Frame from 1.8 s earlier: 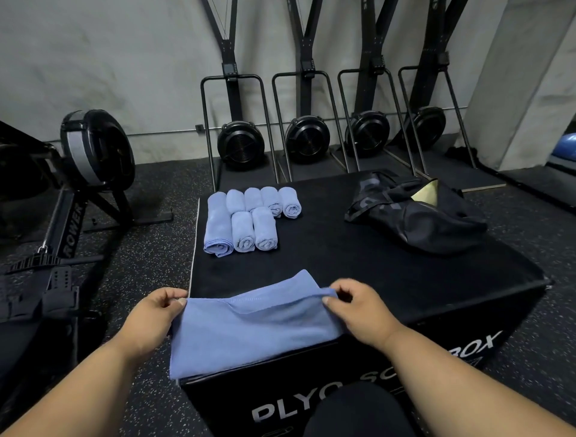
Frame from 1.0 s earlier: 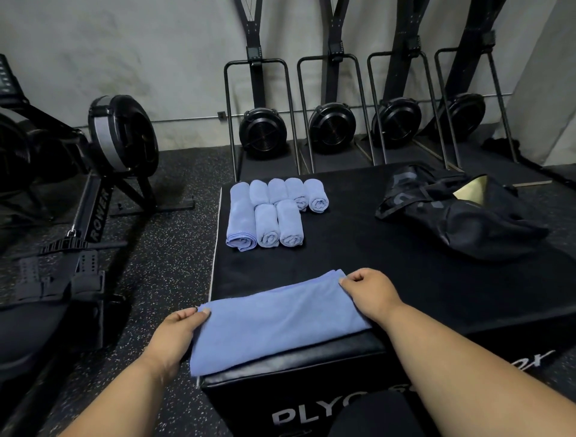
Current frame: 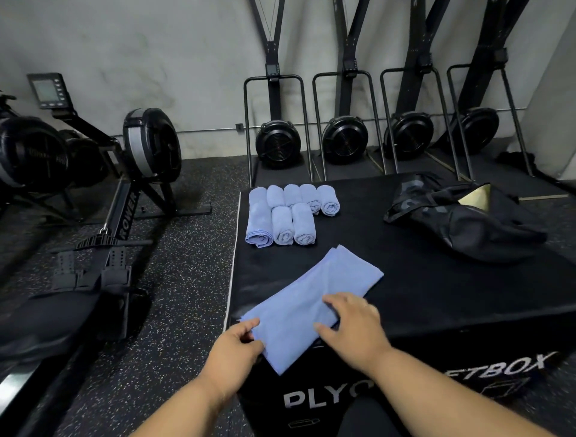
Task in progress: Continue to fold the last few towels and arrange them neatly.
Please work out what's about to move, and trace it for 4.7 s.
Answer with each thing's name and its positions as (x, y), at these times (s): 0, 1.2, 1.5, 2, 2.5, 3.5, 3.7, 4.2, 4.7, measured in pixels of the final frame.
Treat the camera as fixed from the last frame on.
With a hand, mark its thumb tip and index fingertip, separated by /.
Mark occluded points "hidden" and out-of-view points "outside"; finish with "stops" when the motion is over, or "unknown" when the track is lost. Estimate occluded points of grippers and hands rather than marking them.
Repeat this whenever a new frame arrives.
light blue towel: (311, 305) (307, 303) (293, 285) (290, 321) (282, 297) (294, 301) (292, 304) (293, 300) (292, 298)
left hand: (263, 348)/(261, 322) (255, 336)/(261, 334) (264, 276)/(263, 278) (273, 267)/(272, 275) (251, 216)/(245, 228) (267, 355)/(267, 358) (266, 343)/(252, 361) (270, 334)/(266, 337) (275, 336)/(278, 338)
right hand: (316, 324)/(323, 299) (297, 348)/(292, 333) (321, 278)/(304, 265) (313, 299)/(320, 288) (308, 215)/(310, 237) (316, 347)/(323, 350) (316, 340)/(323, 349) (318, 329)/(330, 344) (308, 353)/(309, 339)

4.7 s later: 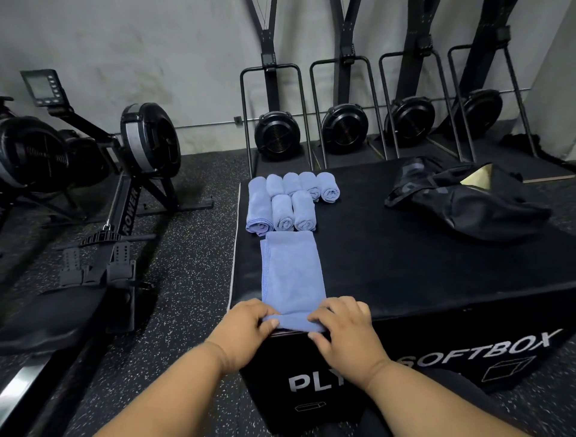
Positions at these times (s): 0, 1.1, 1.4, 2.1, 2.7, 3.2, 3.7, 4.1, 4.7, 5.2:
light blue towel: (292, 282) (283, 284) (278, 285) (279, 294) (284, 296) (282, 305) (285, 302) (284, 300) (292, 310) (304, 289)
left hand: (277, 319)/(280, 321) (280, 335)/(277, 317) (270, 315)/(276, 312) (270, 316)/(275, 310) (267, 328)/(266, 298) (261, 299)/(261, 307) (271, 303)/(270, 305) (272, 303)/(271, 306) (283, 312)/(278, 298) (266, 273)/(273, 263)
right hand: (310, 334)/(311, 322) (308, 295)/(321, 319) (298, 310)/(300, 293) (304, 297)/(309, 295) (303, 301)/(317, 314) (303, 303)/(305, 295) (306, 287)/(326, 306) (303, 296)/(307, 279) (312, 309)/(325, 303) (325, 291)/(335, 289)

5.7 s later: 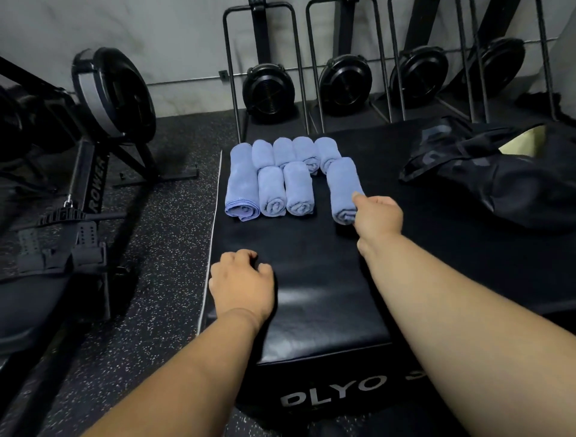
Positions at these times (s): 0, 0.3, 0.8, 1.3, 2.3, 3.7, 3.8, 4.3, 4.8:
light blue towel: (344, 190) (324, 185) (323, 184) (323, 190) stops
light blue towel: hidden hidden hidden hidden hidden hidden hidden outside (216, 389)
left hand: (260, 263)/(254, 253) (258, 262)/(254, 254) (259, 262)/(254, 255) (251, 273)/(251, 264) unknown
right hand: (356, 195)/(361, 201) (336, 187)/(339, 193) (331, 183)/(341, 193) (302, 241)/(309, 243) unknown

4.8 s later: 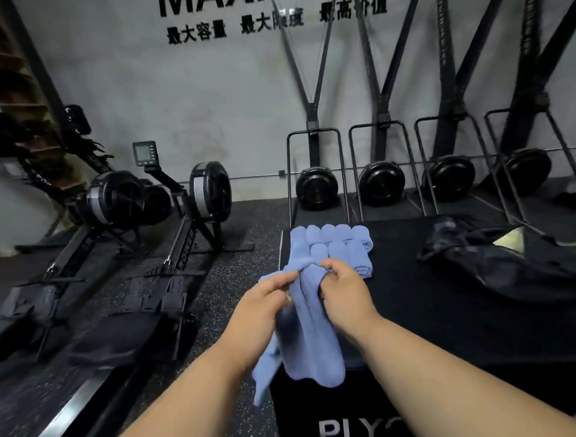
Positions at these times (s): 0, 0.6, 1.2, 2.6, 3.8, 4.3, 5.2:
light blue towel: (304, 326) (301, 317) (267, 326) (247, 347) (324, 328) (323, 331) (326, 340)
left hand: (286, 303)/(301, 280) (268, 282)/(265, 296) (193, 262)/(213, 270) (166, 299)/(166, 294) (274, 304)/(282, 299) (264, 348)/(261, 358) (273, 381)/(270, 391)
right hand: (322, 279)/(311, 275) (332, 260)/(316, 249) (329, 260)/(311, 251) (325, 275)/(319, 290) (367, 296)/(364, 288) (362, 348)/(386, 355) (389, 368)/(399, 372)

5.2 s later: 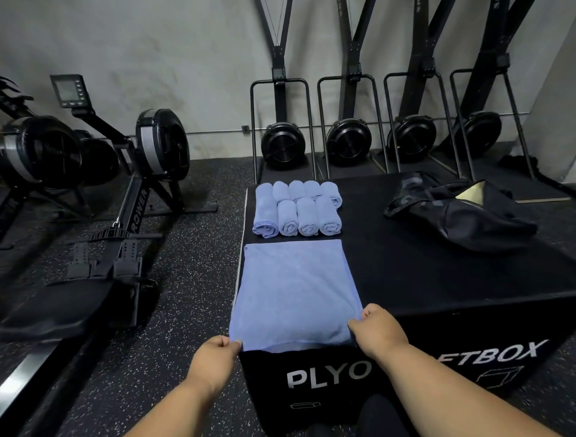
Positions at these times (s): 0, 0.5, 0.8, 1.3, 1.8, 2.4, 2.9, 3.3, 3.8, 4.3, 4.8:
light blue towel: (293, 297) (291, 302) (290, 301) (289, 306) (289, 310) (295, 233) (302, 225) (303, 273) stops
left hand: (238, 342)/(235, 353) (233, 329)/(232, 328) (233, 317)/(235, 315) (218, 311)/(227, 314) (233, 345)/(233, 351) (241, 196)/(241, 194) (244, 231)/(248, 229) (246, 293)/(243, 301) (249, 306)/(246, 310) (246, 306)/(240, 302) (245, 304)/(242, 309)
right hand: (356, 320)/(366, 323) (344, 327)/(358, 327) (337, 323)/(351, 323) (339, 335)/(346, 331) (337, 346)/(346, 346) (340, 200)/(337, 195) (360, 226)/(363, 224) (357, 287)/(372, 294) (354, 300)/(365, 307) (356, 301)/(371, 306) (357, 303)/(371, 311)

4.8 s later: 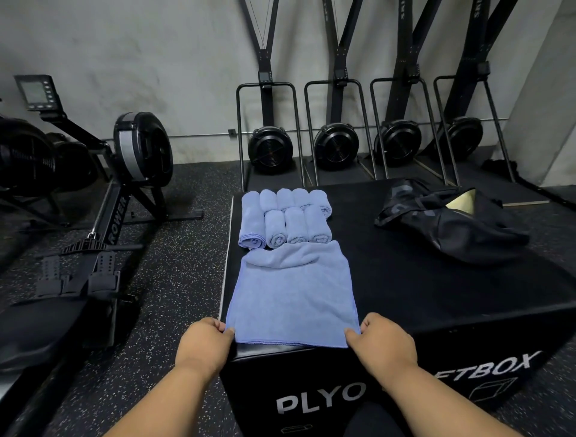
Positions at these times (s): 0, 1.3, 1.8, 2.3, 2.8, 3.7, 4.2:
light blue towel: (292, 296) (291, 337) (282, 352) (275, 356) (275, 355) (232, 352) (227, 335)
left hand: (230, 328)/(226, 334) (288, 317)/(278, 288) (283, 317)/(273, 296) (268, 316)/(256, 301) (271, 319)/(258, 309) (225, 307)/(226, 279) (238, 262)/(247, 230)
right hand: (350, 325)/(366, 333) (292, 317)/(301, 300) (285, 295)/(294, 296) (274, 319)/(279, 297) (275, 313)/(285, 299) (275, 334)/(240, 293) (268, 333)/(243, 312)

